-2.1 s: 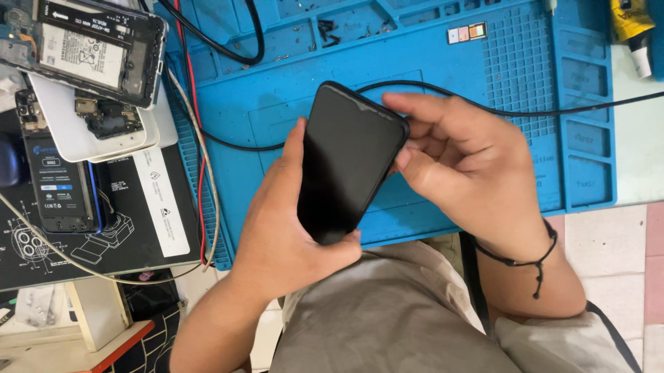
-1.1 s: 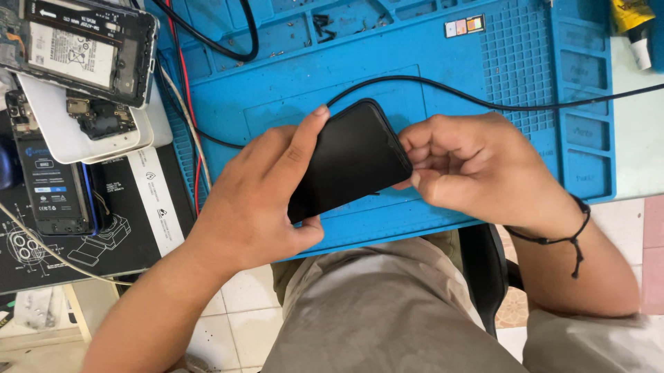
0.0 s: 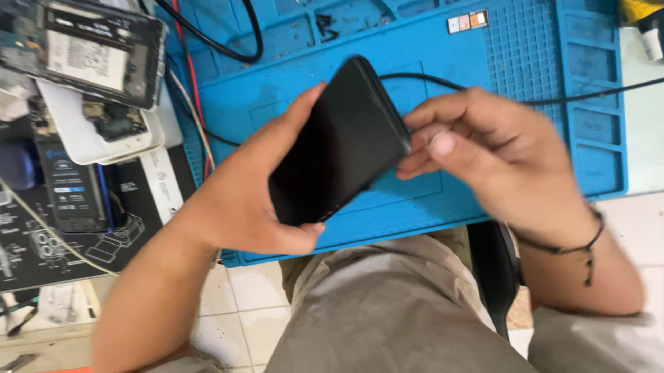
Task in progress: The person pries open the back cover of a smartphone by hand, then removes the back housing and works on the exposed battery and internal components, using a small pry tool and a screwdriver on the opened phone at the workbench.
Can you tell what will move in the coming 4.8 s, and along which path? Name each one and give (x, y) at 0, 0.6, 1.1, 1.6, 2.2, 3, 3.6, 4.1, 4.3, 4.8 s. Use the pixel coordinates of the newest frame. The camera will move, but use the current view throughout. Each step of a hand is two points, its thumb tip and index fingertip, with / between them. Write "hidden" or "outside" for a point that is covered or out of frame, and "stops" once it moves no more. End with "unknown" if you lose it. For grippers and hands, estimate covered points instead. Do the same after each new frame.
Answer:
black smartphone body: (337, 145) (324, 149) (298, 148) (302, 147) (320, 146) (334, 136) (355, 155) (368, 162) (378, 156) (386, 155)
black phone back cover: hidden (329, 149) (303, 148) (304, 147) (323, 146) (338, 153) (349, 159) (350, 168) (355, 164) (356, 164)
left hand: (313, 229)/(315, 94) (317, 226)/(313, 95) (294, 218)/(325, 132) (306, 226)/(315, 108) (329, 219)/(316, 107) (349, 162)/(310, 114) (371, 206)/(351, 138) (367, 183)/(324, 109) (371, 175)/(327, 103) (366, 176)/(332, 101)
right hand: (434, 146)/(415, 131) (358, 205)/(359, 151) (317, 248)/(323, 166) (313, 247)/(316, 154) (340, 232)/(338, 147) (371, 197)/(368, 129) (360, 246)/(372, 131) (379, 228)/(368, 124) (385, 218)/(374, 124) (401, 209)/(380, 125)

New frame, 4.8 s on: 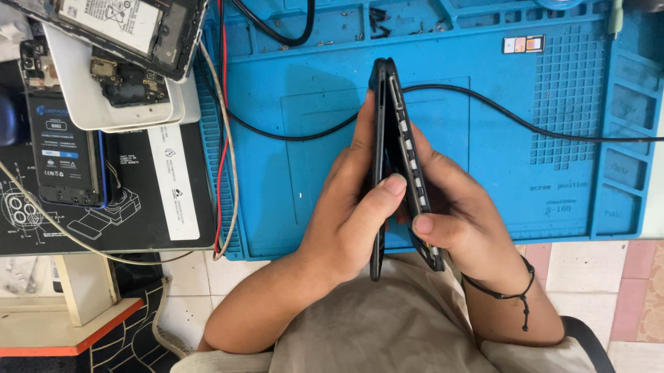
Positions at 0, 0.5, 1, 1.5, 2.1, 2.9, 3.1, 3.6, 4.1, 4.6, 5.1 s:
black smartphone body: (411, 166) (414, 161) (432, 165) (435, 163) (469, 173) (453, 183) (446, 196) (428, 207) (420, 217) (464, 155) (500, 110)
black phone back cover: (378, 170) (402, 167) hidden hidden hidden hidden hidden hidden hidden hidden (484, 113)
left hand: (392, 185)/(362, 100) (398, 187)/(375, 102) (363, 164)/(367, 118) (371, 182)/(371, 143) (403, 228)/(410, 161) (390, 224)/(407, 144) (386, 213)/(398, 175) (368, 218)/(379, 196) (369, 227)/(365, 219) (325, 126)/(361, 112) (276, 121)/(296, 99)
right hand: (419, 222)/(403, 132) (423, 234)/(420, 121) (464, 233)/(429, 141) (464, 225)/(451, 120) (501, 227)/(491, 124) (498, 218)/(478, 138) (495, 217)/(467, 150) (486, 211)/(453, 161) (483, 210)/(443, 171) (495, 202)/(474, 104) (527, 178)/(501, 79)

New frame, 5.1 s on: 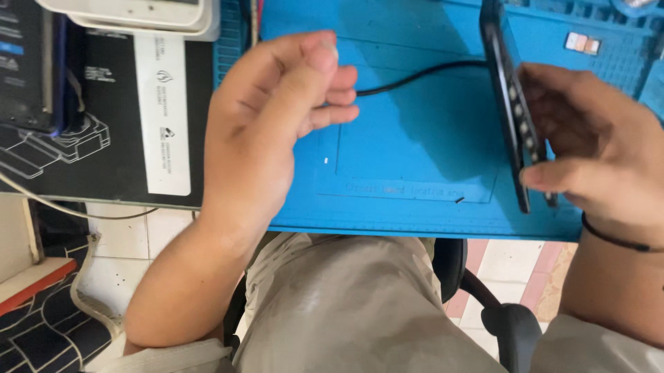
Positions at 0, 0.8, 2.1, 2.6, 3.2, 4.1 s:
black smartphone body: (521, 109) (394, 172) (386, 166) (408, 172) (399, 169) (349, 164)
black phone back cover: (504, 109) (381, 170) (357, 165) (381, 172) (375, 169) (336, 164)
left hand: (317, 65)/(333, 46) (415, 163)/(385, 79) (374, 179)/(364, 116) (405, 203)/(378, 126) (399, 190)/(376, 131) (345, 175)/(342, 121)
right hand: (533, 179)/(527, 78) (390, 246)/(413, 130) (389, 229)/(385, 134) (407, 239)/(395, 147) (388, 234)/(388, 141) (345, 235)/(374, 129)

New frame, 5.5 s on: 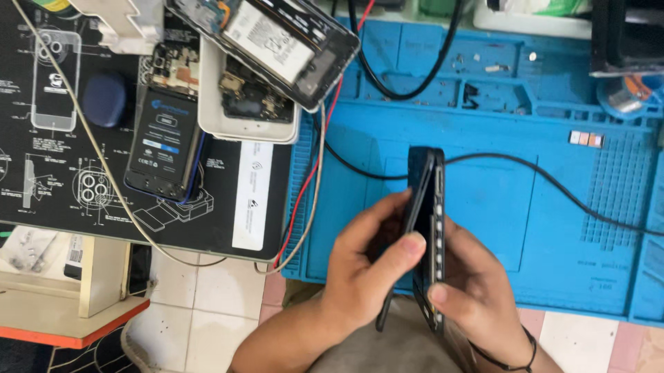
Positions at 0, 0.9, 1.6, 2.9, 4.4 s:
black smartphone body: (436, 238) (428, 236) (487, 208) (430, 229) (458, 223)
black phone back cover: (410, 233) (411, 234) (485, 208) (412, 228) (398, 225)
left hand: (417, 243)/(413, 196) (420, 239)/(412, 196) (517, 272)/(451, 204) (429, 202)/(414, 157) (413, 185)/(424, 158)
right hand: (434, 288)/(429, 217) (422, 291)/(426, 212) (514, 272)/(485, 201) (425, 273)/(417, 220) (488, 265)/(431, 214)

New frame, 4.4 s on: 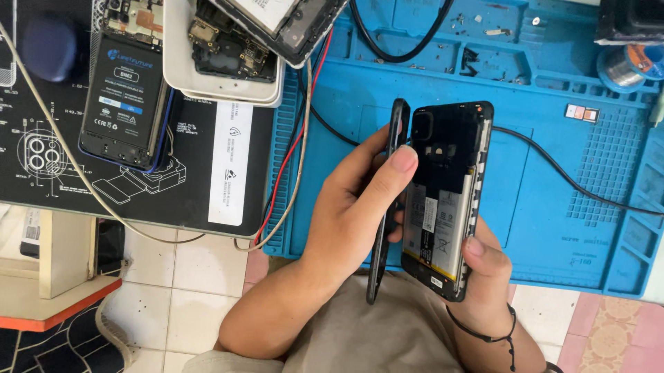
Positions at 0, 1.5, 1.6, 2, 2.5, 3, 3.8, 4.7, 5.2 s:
black smartphone body: (446, 199) (483, 200) (486, 201) (510, 214) (511, 220) (504, 220) (515, 224) (504, 225) (506, 224)
black phone back cover: (387, 200) (398, 212) (404, 214) (442, 230) (444, 225) (445, 233) (454, 241) (469, 227) (476, 226)
left hand: (405, 156)/(415, 130) (430, 182)/(425, 135) (436, 184)/(430, 139) (487, 206)/(472, 152) (484, 199)/(461, 153) (485, 211)/(470, 161) (490, 227)/(488, 173) (526, 201)/(481, 161) (541, 200)/(472, 148)
right hand: (476, 241)/(419, 190) (528, 250)/(460, 184) (533, 253)/(462, 186) (540, 264)/(482, 203) (533, 268)/(483, 209) (526, 271)/(480, 214) (534, 277)/(493, 218) (510, 265)/(544, 228) (512, 262)/(547, 234)

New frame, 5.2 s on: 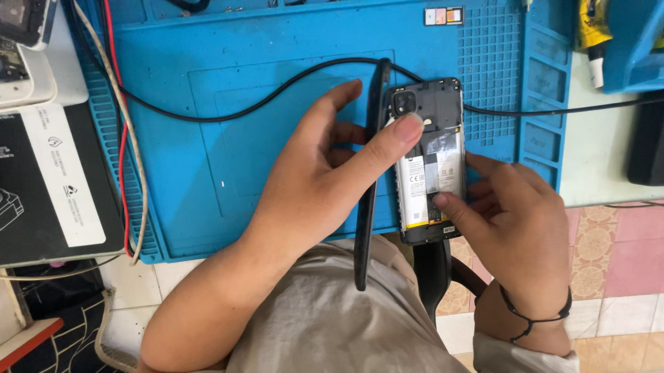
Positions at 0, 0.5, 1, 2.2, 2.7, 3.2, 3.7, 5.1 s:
black smartphone body: (428, 161) (432, 160) (431, 160) (430, 160) (427, 161) (424, 156) (450, 198) (427, 144)
black phone back cover: (370, 174) (380, 172) (374, 172) (371, 170) (368, 171) (364, 174) (391, 214) (379, 143)
left hand: (405, 131)/(361, 89) (419, 135)/(374, 85) (405, 135)/(380, 93) (402, 135)/(367, 86) (396, 126)/(371, 87) (391, 133)/(353, 83) (424, 185)/(390, 117) (425, 92)/(390, 68)
right hand: (441, 199)/(469, 160) (456, 171)/(472, 140) (454, 168)/(470, 141) (435, 166)/(446, 118) (410, 174)/(418, 117) (391, 208)/(440, 120) (421, 240)/(469, 162) (434, 131)/(413, 107)

